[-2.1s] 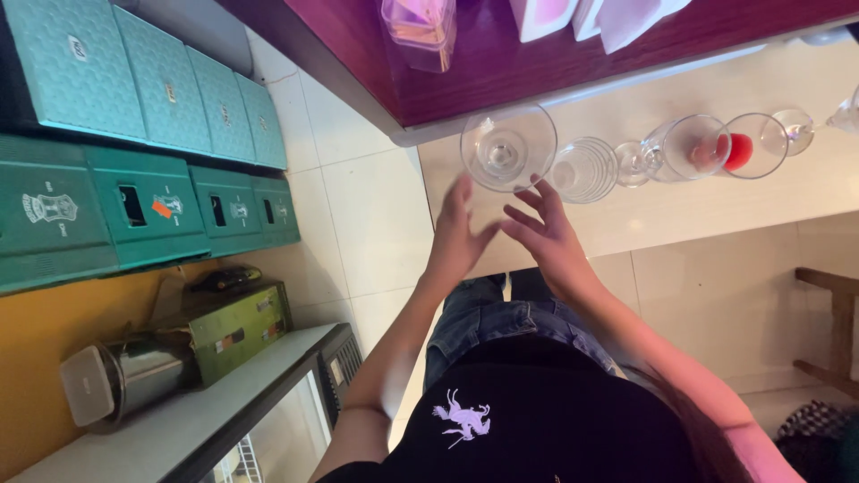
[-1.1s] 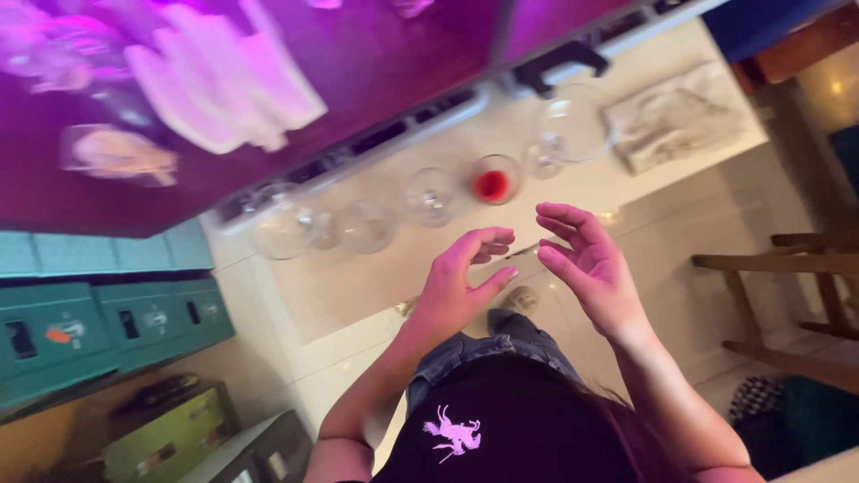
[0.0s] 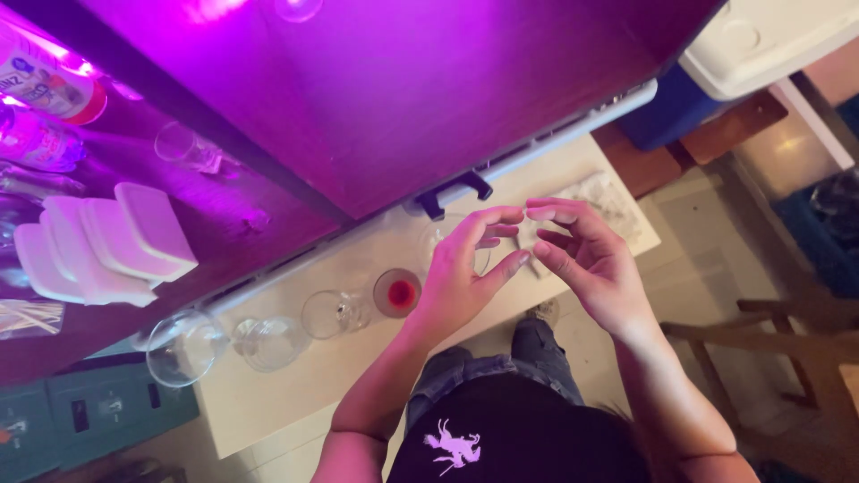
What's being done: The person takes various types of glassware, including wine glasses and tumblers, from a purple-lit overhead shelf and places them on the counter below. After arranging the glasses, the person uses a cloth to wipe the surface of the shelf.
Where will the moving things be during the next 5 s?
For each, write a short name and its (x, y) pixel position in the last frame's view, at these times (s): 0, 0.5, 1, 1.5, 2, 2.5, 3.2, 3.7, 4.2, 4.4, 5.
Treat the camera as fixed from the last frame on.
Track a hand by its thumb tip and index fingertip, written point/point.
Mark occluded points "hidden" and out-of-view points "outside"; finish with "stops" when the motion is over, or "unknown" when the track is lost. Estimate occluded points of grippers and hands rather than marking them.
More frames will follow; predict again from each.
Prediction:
tall narrow stemmed glass: (298, 7) (298, 7) (298, 7) (298, 7) (298, 7) outside outside (516, 43) (513, 223) (507, 254) (460, 255)
left hand: (528, 258)/(517, 210) (572, 133)/(544, 93) (530, 79)/(498, 38) (483, 21)/outside outside outside (486, 41)/outside (532, 139)/(448, 83) (545, 263)/(478, 216) (526, 279)/(472, 239) (480, 276)/(429, 260)
right hand: (539, 249)/(535, 214) (571, 123)/(555, 89) (536, 81)/(521, 44) (498, 21)/outside outside outside (485, 48)/outside (505, 143)/(521, 34) (532, 274)/(512, 197) (519, 286)/(497, 224) (479, 278)/(453, 230)

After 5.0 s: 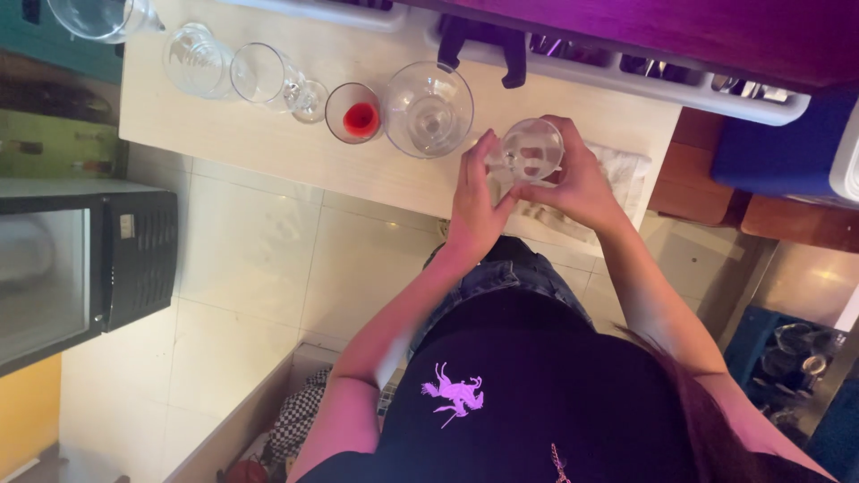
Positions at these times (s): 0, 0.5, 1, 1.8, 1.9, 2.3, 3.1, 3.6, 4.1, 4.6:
tall narrow stemmed glass: (526, 154) (502, 184) (326, 202) (232, 152) (223, 145) (212, 131) (215, 128) (215, 125) (225, 121) (97, 28)
left hand: (517, 190)/(489, 132) (496, 220)/(472, 161) (331, 232)/(297, 169) (244, 187)/(191, 132) (235, 183)/(186, 126) (223, 167)/(194, 108) (228, 157)/(206, 105) (231, 157)/(204, 100) (238, 154)/(213, 96) (181, 150)/(129, 92)
right hand: (516, 193)/(536, 124) (489, 221)/(507, 147) (321, 242)/(339, 164) (238, 196)/(252, 122) (231, 190)/(243, 119) (205, 166)/(229, 112) (199, 154)/(234, 111) (201, 155)/(240, 111) (218, 153)/(254, 121) (207, 160)/(236, 126)

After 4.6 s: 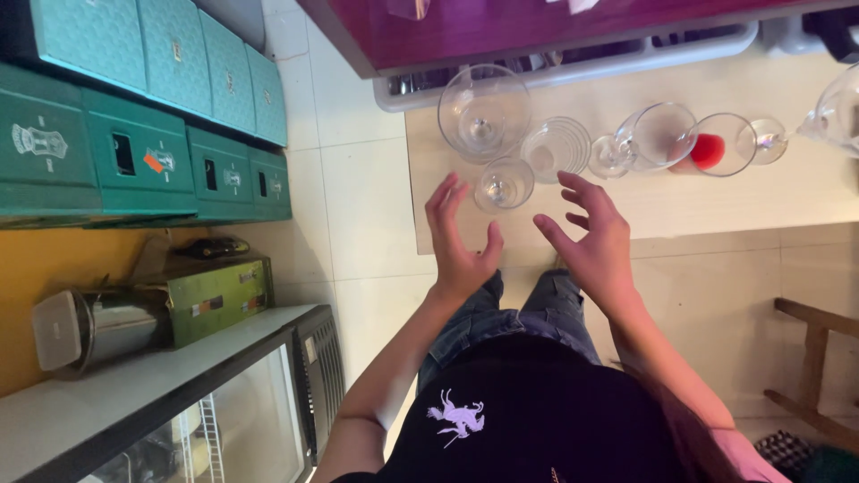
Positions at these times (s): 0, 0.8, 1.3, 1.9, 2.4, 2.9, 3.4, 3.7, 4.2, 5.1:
left hand: (497, 223)/(462, 182) (735, 200)/(755, 186) outside outside outside outside outside outside outside outside
right hand: (537, 220)/(561, 174) (772, 191)/(815, 131) outside outside outside outside outside outside outside outside

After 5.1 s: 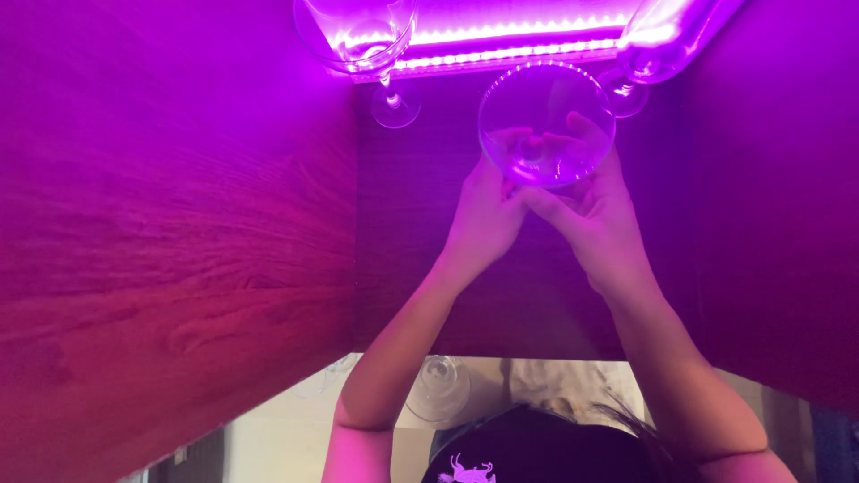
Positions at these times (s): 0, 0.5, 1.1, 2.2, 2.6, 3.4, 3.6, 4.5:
wide shallow cocktail glass: (544, 131) (567, 285) outside (551, 377) (546, 351) (522, 388) (505, 430) (328, 462)
left hand: (541, 180)/(526, 132) (561, 327)/(542, 264) outside/(567, 447) (554, 393)/(536, 358) (547, 361)/(525, 328) (529, 410)/(506, 378) (514, 448)/(492, 412) (339, 476)/(324, 444)
right hand: (530, 196)/(571, 114) (555, 340)/(596, 239) outside/(624, 441) (551, 416)/(562, 350) (548, 385)/(555, 328) (530, 426)/(530, 365) (509, 465)/(510, 403) outside/(338, 437)

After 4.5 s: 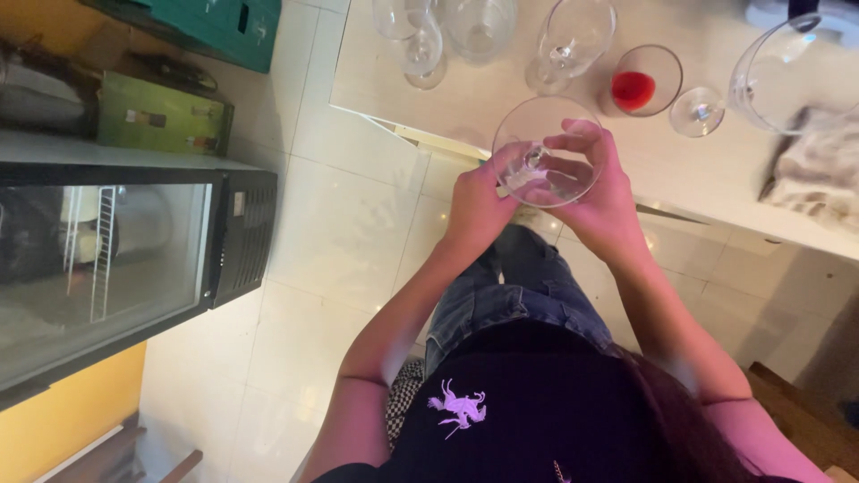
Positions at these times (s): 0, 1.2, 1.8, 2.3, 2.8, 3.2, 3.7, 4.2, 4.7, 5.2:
wide shallow cocktail glass: (545, 154) (478, 106) (487, 95) (491, 94) (511, 98) stops
tulip-shaped stemmed glass: (573, 38) (573, 38) (573, 38) (573, 38) (573, 38) (573, 38) (595, 69) (599, 54) (617, 61) (617, 61)
left hand: (538, 183)/(531, 142) (496, 167)/(495, 129) (492, 168)/(494, 120) (494, 168)/(492, 116) (490, 194)/(481, 155) (550, 200)/(531, 137) (588, 163)/(558, 100) (584, 141)/(540, 84) (574, 141)/(529, 95) (519, 207)/(512, 178)
right hand: (529, 196)/(566, 126) (483, 172)/(528, 125) (485, 166)/(534, 125) (501, 168)/(543, 134) (533, 160)/(574, 136) (558, 154)/(615, 117) (569, 131)/(634, 69) (583, 111)/(633, 44) (582, 114)/(642, 43) (574, 118)/(655, 35)

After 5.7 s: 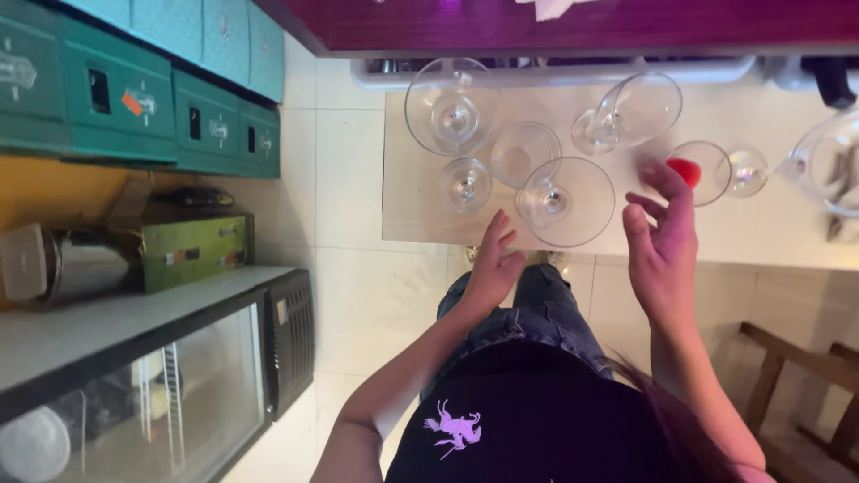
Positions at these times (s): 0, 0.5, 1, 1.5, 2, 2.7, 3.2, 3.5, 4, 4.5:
wide shallow cocktail glass: (561, 201) (571, 204) (583, 203) (568, 183) stops
ribbed clear tumbler: (525, 154) (525, 154) (525, 154) (525, 154) (483, 158) (514, 135) stops
left hand: (522, 258)/(500, 213) (558, 251)/(556, 215) (566, 250)/(565, 216) (502, 218)/(471, 187) (493, 199)/(473, 174) (559, 294)/(568, 265) (687, 306)/(700, 268) (797, 301)/(813, 263) outside outside
right hand: (629, 205)/(656, 167) (600, 213)/(605, 178) (618, 216)/(621, 179) (564, 264)/(595, 210) (538, 257)/(575, 198) (571, 261)/(619, 206) (712, 291)/(768, 243) (825, 302)/outside outside outside

